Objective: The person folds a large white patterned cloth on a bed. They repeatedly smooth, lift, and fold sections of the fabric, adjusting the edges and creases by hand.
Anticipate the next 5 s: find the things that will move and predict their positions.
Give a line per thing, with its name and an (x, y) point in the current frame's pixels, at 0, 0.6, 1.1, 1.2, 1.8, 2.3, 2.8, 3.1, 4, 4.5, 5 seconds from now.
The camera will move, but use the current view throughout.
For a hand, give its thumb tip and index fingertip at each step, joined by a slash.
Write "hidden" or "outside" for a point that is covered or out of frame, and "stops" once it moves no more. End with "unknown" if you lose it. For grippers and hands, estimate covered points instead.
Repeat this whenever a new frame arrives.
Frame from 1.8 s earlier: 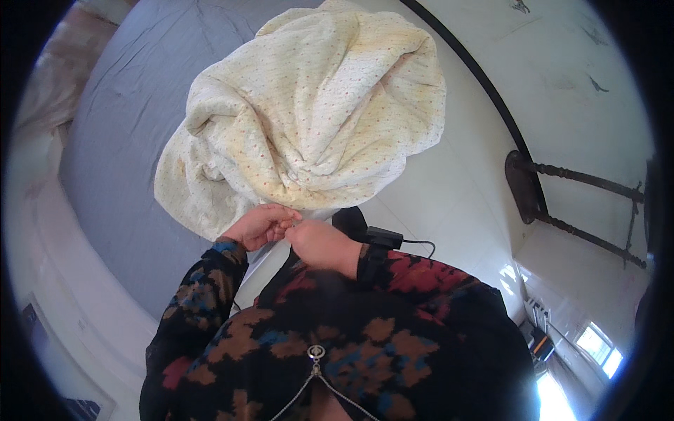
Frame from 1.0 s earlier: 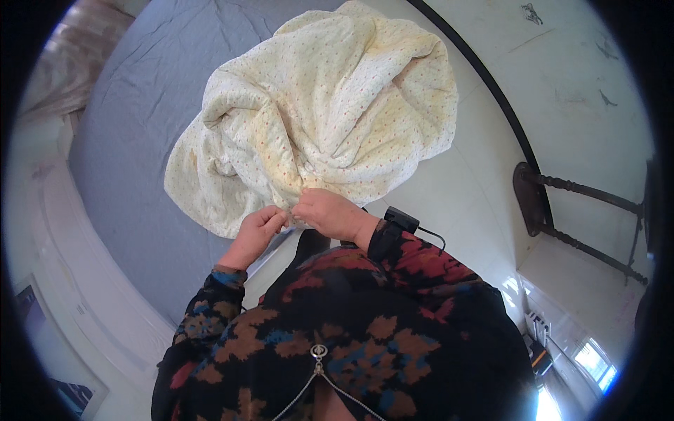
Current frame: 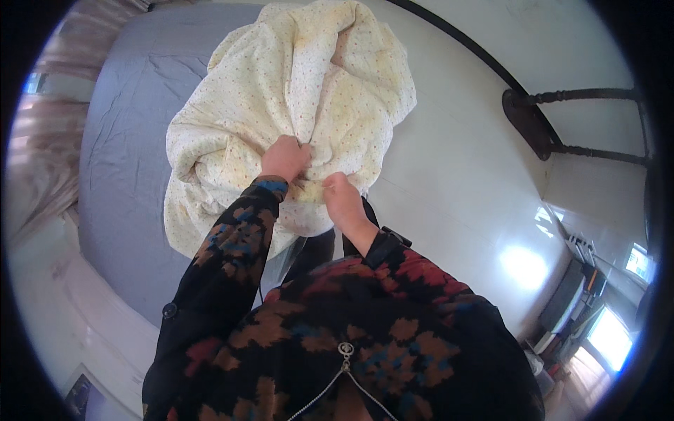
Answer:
white floral quilt: (290, 121) (289, 126) (296, 126) (296, 129) (284, 146) (274, 159) (274, 159) (281, 163) (238, 214) (264, 168) (257, 188)
left hand: (310, 147)/(294, 151) (306, 148)/(294, 155) (281, 116)/(274, 126) (275, 111)/(276, 120) (316, 274)/(324, 261) (305, 290)/(302, 284) (274, 266)/(274, 263) (278, 241)/(282, 243) (184, 311)/(184, 300) (276, 226)/(271, 213) (223, 287)/(225, 275)
right hand: (329, 189)/(329, 183) (325, 209)/(323, 208) (315, 267)/(315, 265) (323, 269)/(322, 267) (329, 271)/(325, 263) (339, 297)/(340, 294) (437, 206)/(432, 207) (371, 233)/(372, 217) (316, 153)/(321, 153) (307, 177)/(310, 176) (309, 152)/(314, 153)

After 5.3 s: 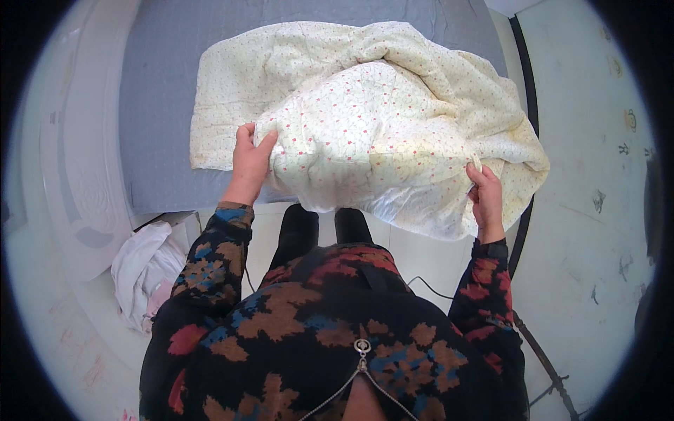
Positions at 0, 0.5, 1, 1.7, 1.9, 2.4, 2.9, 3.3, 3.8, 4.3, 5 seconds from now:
white floral quilt: (366, 124) (374, 123) (380, 125) (375, 124) (380, 125) (387, 122) (394, 114) (399, 115) (409, 116) (424, 121) (434, 147)
left hand: (275, 131)/(266, 125) (347, 179)/(350, 161) (371, 172)/(373, 156) (396, 182)/(395, 180) (394, 193)/(391, 193) (367, 198)/(361, 197) (345, 182)/(339, 180) (336, 178)/(330, 177) (332, 195)/(345, 189) (333, 195)/(337, 192) (355, 226)/(352, 226)
right hand: (470, 164)/(466, 166) (469, 158)/(465, 161) (467, 162)/(465, 168) (464, 170)/(463, 177) (462, 167)/(463, 175) (463, 164)/(462, 167) (465, 171)/(472, 160) (342, 181)/(341, 178) (336, 197)/(338, 196) (325, 211)/(337, 214) (310, 265)/(311, 268)

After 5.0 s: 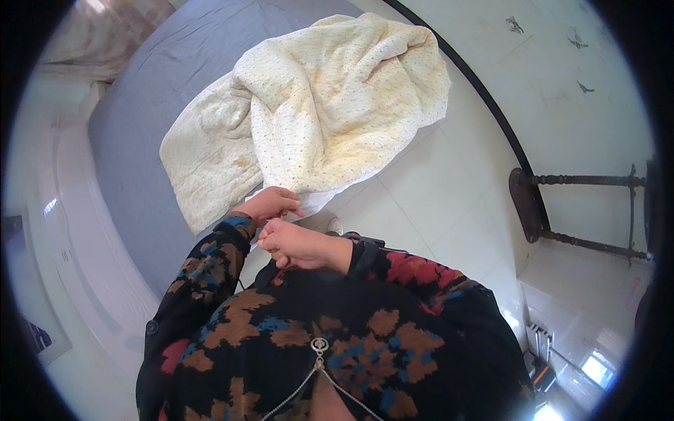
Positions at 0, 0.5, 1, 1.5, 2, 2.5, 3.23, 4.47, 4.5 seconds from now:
white floral quilt: (305, 114) (291, 121) (278, 127) (278, 128) (270, 136) (273, 159) (261, 164) (276, 152) (278, 151)
left hand: (294, 199)/(298, 199) (268, 209)/(270, 210) (280, 193)/(267, 175) (289, 190)/(296, 197) (266, 186)/(279, 180) (211, 234)/(226, 213) stops
right hand: (261, 240)/(266, 242) (272, 236)/(270, 237) (295, 246)/(281, 243) (335, 216)/(316, 217) (383, 212)/(373, 216) (409, 159)/(403, 159) (261, 214)/(256, 211) (403, 196)/(411, 202) (423, 190)/(431, 198)

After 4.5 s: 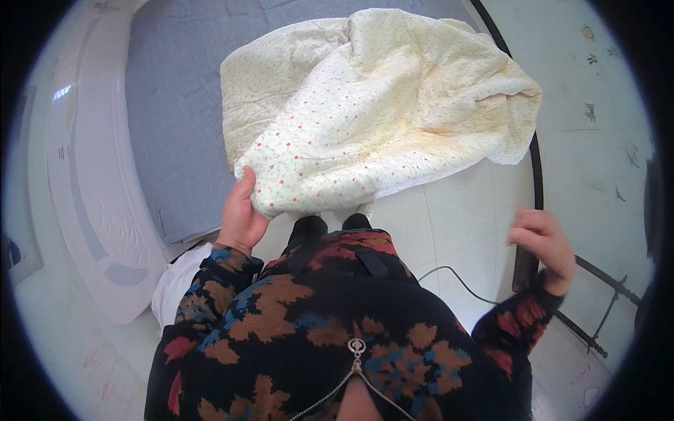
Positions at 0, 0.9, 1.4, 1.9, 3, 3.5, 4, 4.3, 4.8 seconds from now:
left hand: (245, 165)/(270, 155) (248, 165)/(274, 156) (269, 160)/(283, 152) (304, 177)/(311, 167) (296, 157)/(302, 142) (268, 188)/(275, 196) (281, 342)/(276, 341) (288, 332)/(281, 328) (263, 238)/(252, 229)
right hand: (514, 227)/(516, 239) (354, 167)/(345, 177) (347, 169)/(331, 175) (335, 201)/(342, 202) (464, 175)/(437, 175) (356, 156)/(341, 159) (376, 349)/(372, 350) outside outside

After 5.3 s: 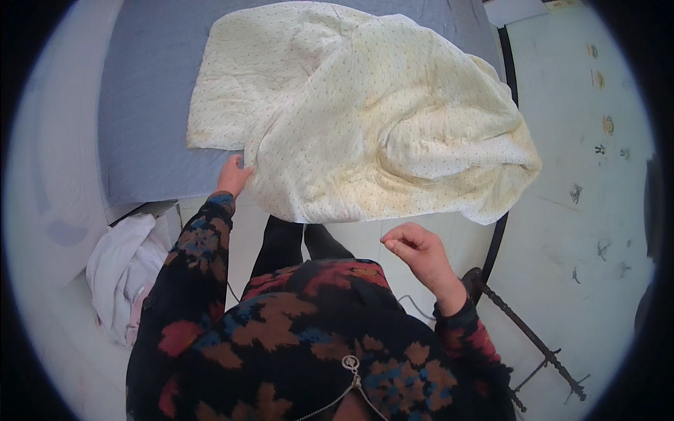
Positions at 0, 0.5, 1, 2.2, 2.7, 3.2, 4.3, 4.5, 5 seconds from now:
white floral quilt: (360, 118) (357, 124) (346, 113) (352, 114) (348, 113) (352, 119) (358, 123) (361, 117) (364, 118)
left hand: (251, 167)/(238, 157) (268, 146)/(263, 151) (191, 168)/(216, 159) (189, 169)/(210, 160) stops
right hand: (388, 241)/(387, 241) (366, 215)/(366, 214) (334, 160)/(331, 156) (393, 188)/(375, 191) (329, 143)/(327, 136) (326, 144)/(325, 142) (341, 142)/(341, 136) (348, 145)/(346, 138) (371, 137)/(371, 129)

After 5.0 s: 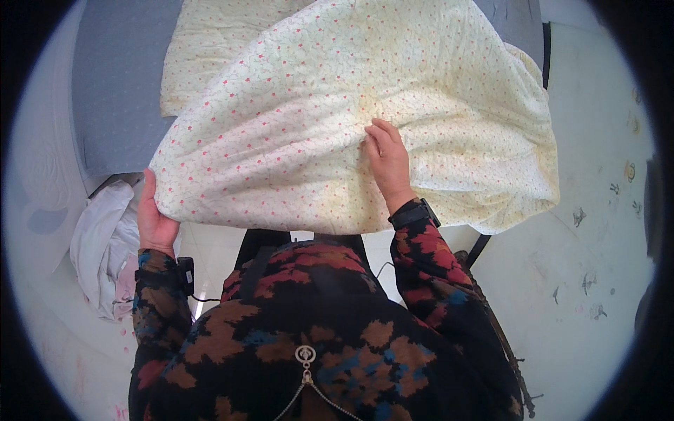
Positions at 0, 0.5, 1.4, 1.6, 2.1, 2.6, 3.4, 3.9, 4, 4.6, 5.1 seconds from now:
right hand: (369, 140)/(370, 130) (364, 129)/(365, 124) (354, 128)/(357, 122) (358, 134)/(363, 122) (363, 135)/(365, 125) (347, 142)/(334, 131) (325, 139)/(323, 129) (324, 142)/(324, 137) (324, 144)/(325, 138) (318, 176)/(321, 173) (326, 203)/(333, 200)

